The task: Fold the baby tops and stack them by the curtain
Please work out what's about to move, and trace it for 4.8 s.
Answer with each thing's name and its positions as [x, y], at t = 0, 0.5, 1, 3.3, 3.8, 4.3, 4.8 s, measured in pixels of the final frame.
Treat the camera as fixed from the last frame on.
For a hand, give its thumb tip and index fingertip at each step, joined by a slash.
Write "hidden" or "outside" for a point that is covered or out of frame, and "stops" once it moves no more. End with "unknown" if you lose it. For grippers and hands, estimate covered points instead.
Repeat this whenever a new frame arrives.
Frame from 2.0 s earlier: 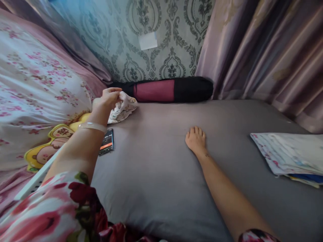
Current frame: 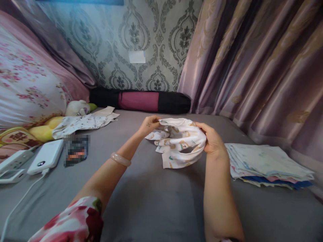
white long-sleeved baby top with lion print: [179, 142] [179, 144] [171, 144] [159, 128] [163, 131] [163, 124] [157, 124]
left hand: [162, 123]/[163, 122] [160, 124]/[162, 125] [143, 122]/[146, 122] [137, 89]/[139, 88] [142, 95]/[143, 97] [138, 95]/[140, 96] [116, 83]/[119, 83]
right hand: [194, 123]/[191, 122] [190, 132]/[188, 129] [181, 132]/[180, 129] unknown

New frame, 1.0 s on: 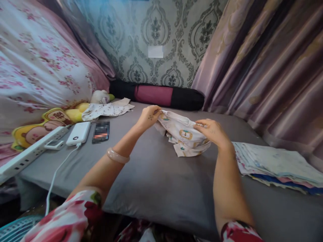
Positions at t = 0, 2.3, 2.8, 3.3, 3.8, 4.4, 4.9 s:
white long-sleeved baby top with lion print: [185, 134] [175, 119] [181, 120] [179, 115] [179, 111] [167, 150] [169, 146]
left hand: [160, 112]/[163, 113] [161, 81]/[162, 80] [165, 86]/[165, 88] [159, 87]/[161, 88] [150, 72]/[151, 73] [159, 119]/[158, 121] [160, 117]/[159, 118]

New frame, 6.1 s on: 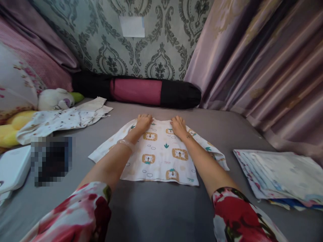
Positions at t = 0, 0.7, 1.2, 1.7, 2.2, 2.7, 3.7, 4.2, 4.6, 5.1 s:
left hand: [152, 119]/[151, 120] [115, 142]/[110, 141] [97, 127]/[100, 126] [97, 124]/[97, 124] [56, 136]/[60, 134] [43, 159]/[52, 156] [133, 139]/[133, 141] [133, 132]/[136, 133] [128, 132]/[132, 129] [159, 135]/[161, 133]
right hand: [172, 122]/[171, 121] [148, 124]/[145, 122] [141, 125]/[141, 122] [135, 128]/[138, 122] [136, 127]/[139, 121] [165, 123]/[165, 117] [186, 155]/[190, 161] [136, 181]/[135, 178] [135, 187]/[136, 182] [216, 142]/[215, 144]

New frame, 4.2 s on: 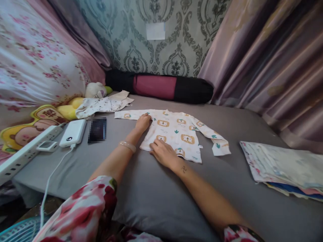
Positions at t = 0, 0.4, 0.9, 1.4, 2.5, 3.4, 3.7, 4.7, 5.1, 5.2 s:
left hand: [150, 119]/[152, 120] [146, 118]/[148, 117] [171, 123]/[172, 122] [188, 123]/[192, 121] [196, 126]/[195, 121] [194, 126]/[193, 120] [196, 126]/[194, 120] [171, 119]/[166, 114] [162, 126]/[159, 118] [155, 129]/[152, 122]
right hand: [151, 151]/[151, 150] [151, 153]/[152, 152] [222, 132]/[221, 134] [198, 134]/[196, 134] [230, 122]/[229, 123] [193, 120]/[193, 117] [199, 122]/[198, 119] [179, 120]/[181, 116] [193, 126]/[192, 121] [199, 133]/[197, 130]

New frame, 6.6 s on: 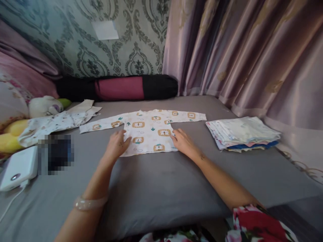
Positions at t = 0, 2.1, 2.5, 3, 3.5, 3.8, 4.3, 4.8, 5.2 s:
white long-sleeved baby top with lion print: [149, 132] hidden [150, 129] [153, 125] [152, 128] [150, 130] stops
left hand: [130, 138]/[127, 133] [168, 119]/[169, 116] [170, 120]/[169, 114] [172, 121]/[169, 112] [162, 116]/[161, 111] [141, 115]/[141, 114] [142, 116]/[135, 112] [140, 120]/[143, 116] [135, 118]/[137, 113]

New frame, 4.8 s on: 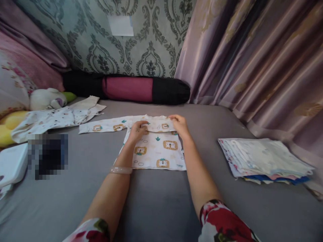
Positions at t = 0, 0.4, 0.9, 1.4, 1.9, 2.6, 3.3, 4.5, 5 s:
left hand: [145, 127]/[148, 123] [140, 124]/[143, 118] [139, 126]/[142, 120] [140, 125]/[142, 120] [140, 125]/[142, 120] [143, 126]/[145, 123] [141, 126]/[144, 124] [119, 120]/[120, 117] [100, 127]/[95, 124]
right hand: [173, 120]/[168, 118] [177, 121]/[174, 116] [164, 126]/[168, 121] [165, 123]/[170, 120] [163, 121]/[172, 117] [155, 122]/[162, 117] [143, 124]/[144, 118] [135, 126]/[137, 120] [122, 123]/[123, 123]

